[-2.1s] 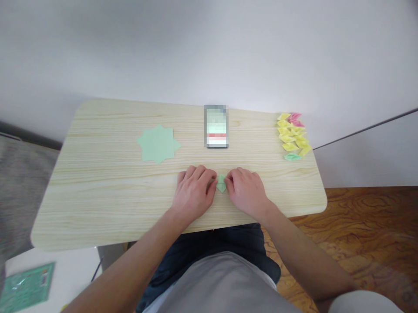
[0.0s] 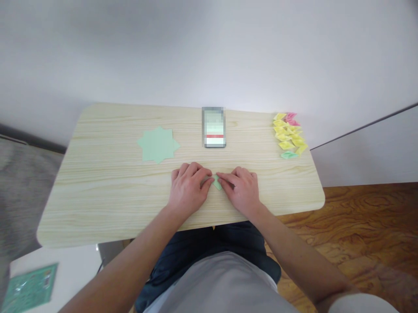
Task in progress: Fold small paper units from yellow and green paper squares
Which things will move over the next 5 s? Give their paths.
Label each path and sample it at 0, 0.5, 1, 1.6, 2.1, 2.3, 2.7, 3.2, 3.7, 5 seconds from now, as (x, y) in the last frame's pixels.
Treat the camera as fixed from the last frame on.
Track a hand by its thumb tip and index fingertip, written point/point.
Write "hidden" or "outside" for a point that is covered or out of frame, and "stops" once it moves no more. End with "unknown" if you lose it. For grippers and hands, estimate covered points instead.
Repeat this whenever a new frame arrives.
small folded green paper: (216, 182) (216, 181) (214, 180) (217, 182) (214, 177) (214, 176) (214, 176) (215, 175) (215, 164) (209, 157)
left hand: (212, 178)/(211, 177) (209, 182)/(211, 180) (208, 180)/(210, 177) (213, 183)/(213, 177) (212, 174)/(210, 171) (213, 174)/(211, 172) (212, 174)/(210, 172) (212, 173)/(210, 172) (212, 160)/(210, 164) (211, 162)/(208, 159)
right hand: (221, 180)/(218, 175) (221, 179)/(221, 173) (218, 180)/(220, 177) (222, 179)/(221, 176) (214, 177)/(214, 171) (216, 175)/(214, 170) (212, 178)/(212, 170) (212, 177)/(215, 171) (212, 165)/(214, 160) (211, 162)/(213, 162)

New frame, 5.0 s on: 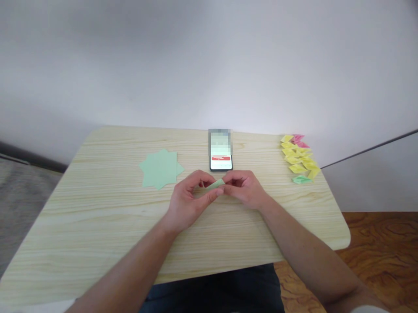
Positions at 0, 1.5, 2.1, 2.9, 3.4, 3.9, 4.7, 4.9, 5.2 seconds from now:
small folded green paper: (217, 184) (223, 191) stops
left hand: (220, 190)/(216, 187) (217, 197)/(217, 195) (216, 192)/(216, 194) (218, 190)/(217, 189) (219, 189)/(226, 185) (219, 189)/(225, 186) (217, 190)/(219, 189) stops
right hand: (219, 190)/(222, 189) (233, 194)/(228, 192) (234, 189)/(233, 189) (232, 188)/(234, 189) (231, 187)/(234, 189) (232, 188)/(234, 189) (225, 189)/(228, 190) (227, 189)/(227, 190) (231, 188)/(227, 188)

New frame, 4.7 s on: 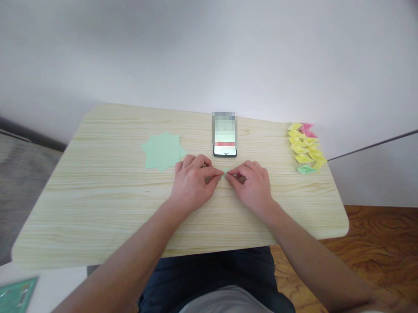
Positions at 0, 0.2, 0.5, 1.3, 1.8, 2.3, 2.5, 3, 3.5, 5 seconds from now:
small folded green paper: (225, 174) (225, 174) (226, 174) (227, 174) (225, 173) (223, 171) (218, 169) (217, 163) stops
left hand: (220, 175)/(222, 175) (219, 175)/(222, 175) (219, 175)/(221, 175) (219, 178)/(222, 174) (219, 180)/(223, 172) (217, 172)/(224, 171) (215, 169)/(220, 167) (215, 167)/(220, 160) (215, 169)/(216, 166) (218, 173)/(219, 158)
right hand: (228, 175)/(230, 176) (229, 175)/(229, 176) (233, 174)/(230, 174) (235, 177)/(232, 174) (235, 175)/(231, 173) (230, 175)/(227, 174) (225, 170)/(221, 170) (224, 161)/(223, 163) (227, 167)/(225, 166) (224, 171)/(222, 169)

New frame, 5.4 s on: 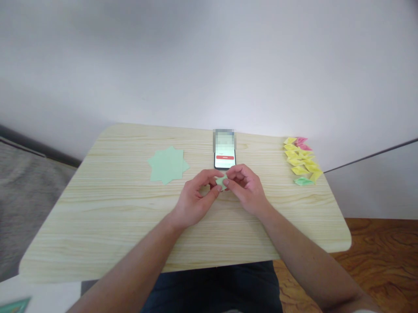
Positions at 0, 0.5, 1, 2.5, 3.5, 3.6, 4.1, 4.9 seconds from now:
small folded green paper: (221, 182) (223, 189) (222, 183) (222, 187) (224, 189) stops
left hand: (221, 187)/(222, 176) (219, 191)/(223, 186) (218, 185)/(218, 185) (217, 185)/(219, 186) (219, 189)/(225, 188) (219, 189)/(224, 190) stops
right hand: (225, 182)/(228, 175) (225, 183)/(227, 181) (225, 185)/(224, 182) (230, 187)/(228, 187) (229, 187)/(228, 186) (229, 188)/(228, 187) (228, 188)/(228, 188) (230, 188)/(231, 190)

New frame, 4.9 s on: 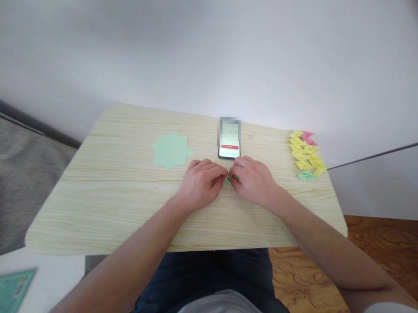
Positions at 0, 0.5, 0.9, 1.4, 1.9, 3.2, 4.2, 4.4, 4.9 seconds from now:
small folded green paper: (229, 180) (228, 179) (230, 177) (227, 181) (227, 180) (223, 172) (224, 173) (225, 171) (226, 169)
left hand: (221, 176)/(225, 179) (221, 177)/(226, 178) (221, 175)/(227, 176) (219, 176)/(228, 176) (220, 176)/(228, 176) (221, 169)/(221, 169) (220, 171)/(219, 173) (219, 172)/(217, 177) (220, 169)/(219, 172)
right hand: (232, 177)/(233, 179) (232, 178)/(231, 179) (235, 173)/(233, 177) (234, 175)/(229, 174) (232, 179)/(226, 178) (227, 171)/(227, 171) (229, 172)/(228, 178) stops

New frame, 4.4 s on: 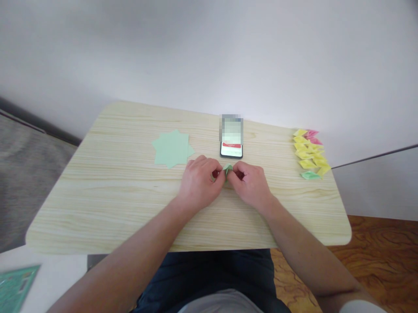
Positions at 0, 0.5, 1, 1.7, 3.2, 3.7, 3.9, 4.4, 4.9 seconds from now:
left hand: (221, 172)/(220, 176) (223, 169)/(222, 171) (224, 170)/(228, 163) (223, 170)/(233, 162) (230, 169)/(225, 169) (228, 169)/(226, 168) (228, 168)/(226, 168) (228, 169)/(226, 169) (227, 169)/(227, 171)
right hand: (229, 172)/(232, 180) (232, 169)/(233, 177) (230, 166)/(230, 176) (232, 165)/(230, 166) (233, 168)/(231, 168) (233, 169)/(231, 168) (233, 170)/(230, 168) (234, 169)/(231, 170) (233, 169)/(233, 171)

